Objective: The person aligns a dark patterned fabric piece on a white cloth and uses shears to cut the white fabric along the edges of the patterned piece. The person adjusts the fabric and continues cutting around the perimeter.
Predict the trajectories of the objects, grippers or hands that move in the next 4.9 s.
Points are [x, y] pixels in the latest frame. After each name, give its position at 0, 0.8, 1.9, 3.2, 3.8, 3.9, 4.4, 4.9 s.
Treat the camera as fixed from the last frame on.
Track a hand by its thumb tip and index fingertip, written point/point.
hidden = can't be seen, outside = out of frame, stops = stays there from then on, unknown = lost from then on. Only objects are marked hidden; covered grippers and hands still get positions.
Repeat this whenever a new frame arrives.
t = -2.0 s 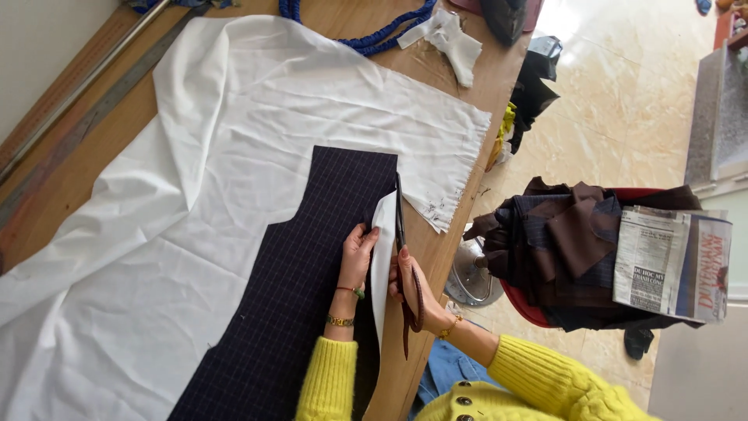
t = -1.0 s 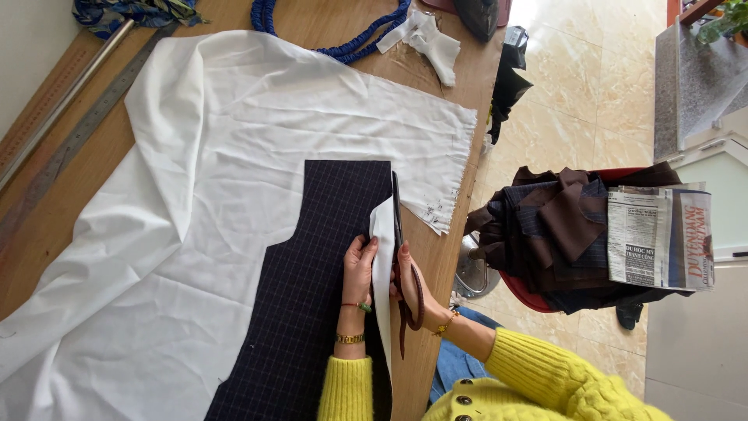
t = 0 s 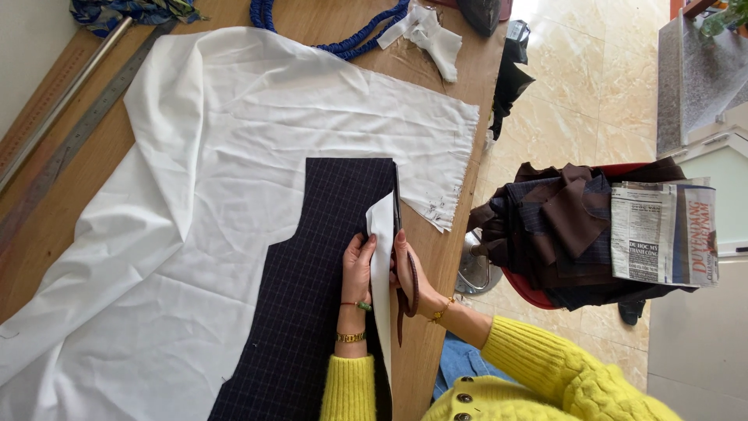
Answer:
large tailor's shears: [402, 247] [400, 237] [474, 161] [432, 142] [413, 142] [410, 141] [405, 149] [394, 149]
dark navy checked fabric piece: [299, 333] [300, 340] [313, 367] stops
large white cloth: [200, 227] [203, 231] [212, 246] stops
left hand: [378, 238]/[379, 236] [378, 237]/[378, 234] [385, 187]/[374, 180] [354, 161]/[324, 159] [346, 161]/[315, 160] [344, 162]/[314, 161] stops
right hand: [403, 226]/[387, 253] [400, 218]/[385, 244] [475, 152]/[478, 185] [437, 142]/[433, 159] [416, 144]/[417, 156] [409, 144]/[412, 155] [404, 151]/[409, 161] [390, 154]/[393, 162]

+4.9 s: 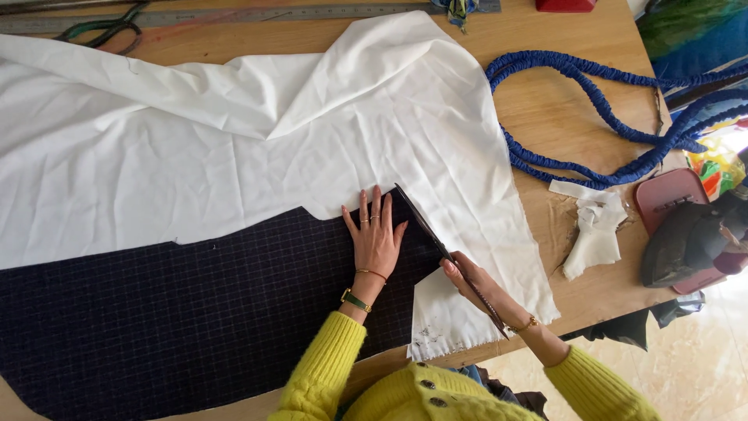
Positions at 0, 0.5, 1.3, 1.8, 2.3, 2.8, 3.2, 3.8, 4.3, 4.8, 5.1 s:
large tailor's shears: [452, 261] [470, 252] [494, 209] [473, 158] [450, 157] [446, 159] [442, 161] [429, 174] [414, 187] [417, 193] [414, 201]
left hand: [407, 222]/[389, 194] [407, 221]/[390, 197] [426, 235]/[407, 211] [427, 236]/[404, 206] [428, 234]/[408, 204] [428, 232]/[406, 203] [424, 234]/[402, 208] [351, 239]/[321, 223] [342, 238]/[316, 221] [333, 236]/[311, 219] [327, 236]/[306, 218]
right hand: [444, 260]/[442, 266] [473, 245]/[458, 260] [495, 205]/[484, 224] [484, 168]/[461, 171] [464, 167]/[437, 163] [462, 170]/[437, 163] [453, 174]/[434, 167] [439, 188]/[424, 178] [418, 202]/[419, 195] [421, 204]/[410, 188] [419, 212]/[410, 197]

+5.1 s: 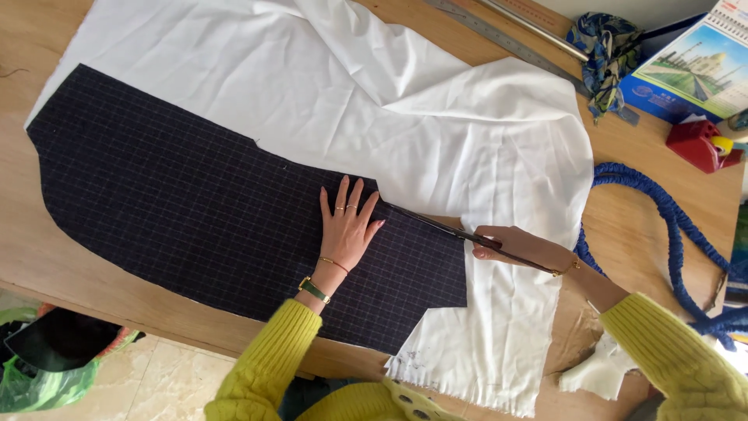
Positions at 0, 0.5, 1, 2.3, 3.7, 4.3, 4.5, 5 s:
large tailor's shears: [471, 237] [462, 248] [447, 261] [415, 273] [435, 191] [424, 186] [410, 182] [395, 178]
left hand: [384, 221]/[377, 194] [379, 218]/[374, 190] [375, 214]/[372, 187] [373, 215]/[367, 182] [378, 246]/[370, 204] [378, 245]/[370, 203] [371, 240]/[361, 200] [286, 188]/[258, 154]
right hand: [473, 250]/[467, 232] [459, 261]/[462, 253] [437, 267]/[453, 280] [409, 270]/[417, 288] [437, 200]/[430, 188] [428, 199]/[422, 183] [410, 195]/[408, 182] [393, 192]/[394, 184]

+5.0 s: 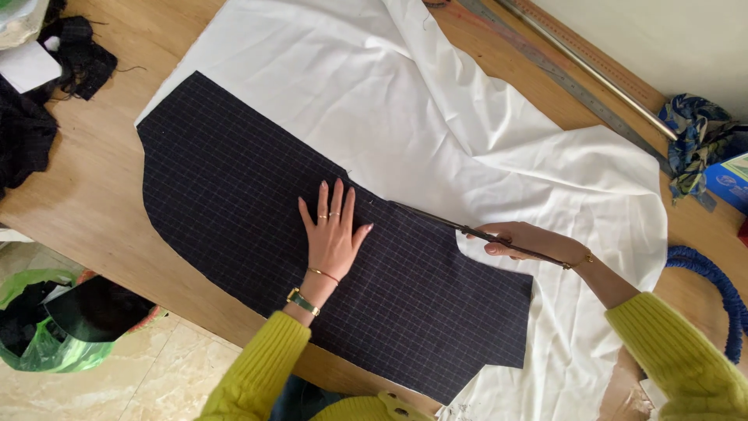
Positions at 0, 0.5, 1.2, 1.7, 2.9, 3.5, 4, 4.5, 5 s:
large tailor's shears: [478, 234] [459, 230] [440, 230] [433, 231] [404, 249] [390, 258] [378, 255] [387, 234] [388, 201]
left hand: [371, 226]/[353, 190] [360, 207]/[344, 173] [356, 206]/[343, 172] [349, 202]/[341, 171] [339, 197]/[337, 171] [337, 196]/[334, 168] [336, 195]/[334, 168] [334, 197]/[326, 168] [312, 188]/[299, 151]
right hand: [478, 250]/[472, 236] [454, 238]/[456, 229] [437, 237]/[438, 232] [428, 237]/[432, 241] [386, 267]/[410, 269] [386, 261]/[379, 270] [371, 258]/[371, 278] [380, 230]/[390, 258] [389, 206]/[401, 233]

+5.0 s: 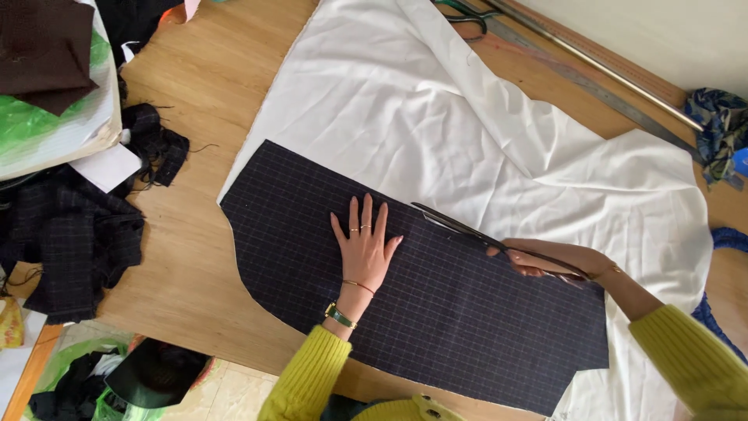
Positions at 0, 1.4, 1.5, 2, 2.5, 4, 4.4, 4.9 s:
large tailor's shears: [499, 246] [571, 293] [571, 292] [575, 283] [585, 281] [495, 290] [485, 293] [486, 292]
left hand: [402, 236]/[385, 204] [479, 253]/[482, 248] [480, 253]/[487, 245] [449, 201]/[454, 197] [499, 266]/[509, 246] [416, 233]/[419, 216] stops
right hand: [507, 253]/[514, 273] [601, 310]/[545, 291] [599, 308]/[545, 290] [579, 291]/[547, 283] [592, 292]/[559, 290] [495, 294]/[494, 315] [483, 294]/[471, 304] [492, 297]/[469, 298]

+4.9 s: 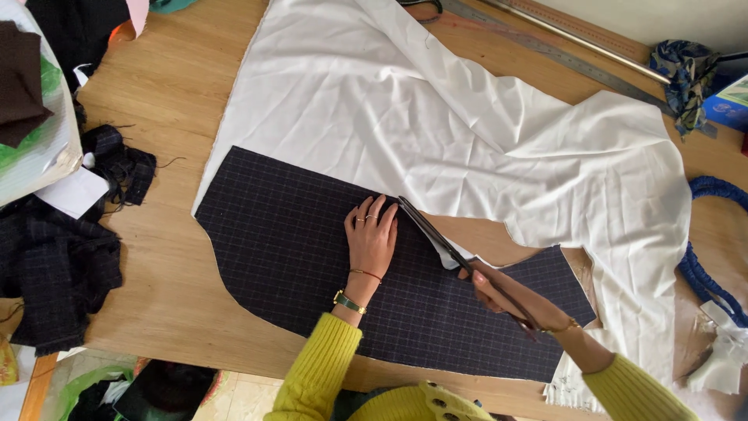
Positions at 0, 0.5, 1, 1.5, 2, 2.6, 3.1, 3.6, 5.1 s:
large tailor's shears: [469, 268] [486, 249] [478, 223] [456, 217] [451, 216] [418, 206] [392, 194] [402, 191] [352, 190]
dark navy checked fabric piece: [380, 277] [380, 276] [380, 276] [379, 278] [378, 278] [374, 279] [371, 279] [371, 281] [354, 274]
left hand: [394, 219]/[396, 206] [394, 218]/[393, 211] [394, 218]/[394, 212] [395, 219]/[393, 212] [394, 218]/[392, 212] [393, 218]/[392, 214] [395, 216]/[394, 213] [395, 218]/[394, 213] [264, 179]/[243, 167]
right hand: [474, 272]/[455, 276] [494, 260]/[479, 269] [486, 227]/[476, 238] [464, 227]/[450, 214] [456, 224]/[446, 221] [412, 214]/[407, 203] [383, 204]/[391, 194] [398, 200]/[403, 203] [344, 192]/[358, 203]

